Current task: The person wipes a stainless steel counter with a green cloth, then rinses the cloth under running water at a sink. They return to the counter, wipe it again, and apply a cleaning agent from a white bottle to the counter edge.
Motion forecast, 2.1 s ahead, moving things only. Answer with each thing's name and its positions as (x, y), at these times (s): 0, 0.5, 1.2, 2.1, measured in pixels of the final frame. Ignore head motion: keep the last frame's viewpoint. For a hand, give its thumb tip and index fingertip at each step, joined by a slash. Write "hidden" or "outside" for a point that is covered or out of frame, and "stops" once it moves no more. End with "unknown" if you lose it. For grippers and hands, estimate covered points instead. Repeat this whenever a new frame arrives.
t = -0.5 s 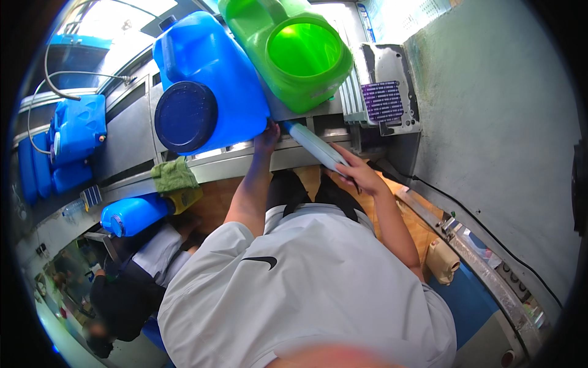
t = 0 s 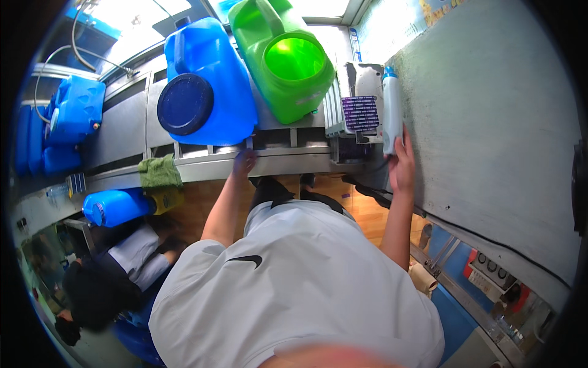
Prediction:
white bottle with blue tip: (392, 110) (386, 94) stops
left hand: (248, 150)/(251, 148) (248, 151)/(252, 150) (319, 179)/(319, 180) (278, 170)/(282, 169)
right hand: (400, 139)/(400, 123) (376, 146)/(385, 139) (359, 230)/(357, 224) (405, 279)/(413, 273)

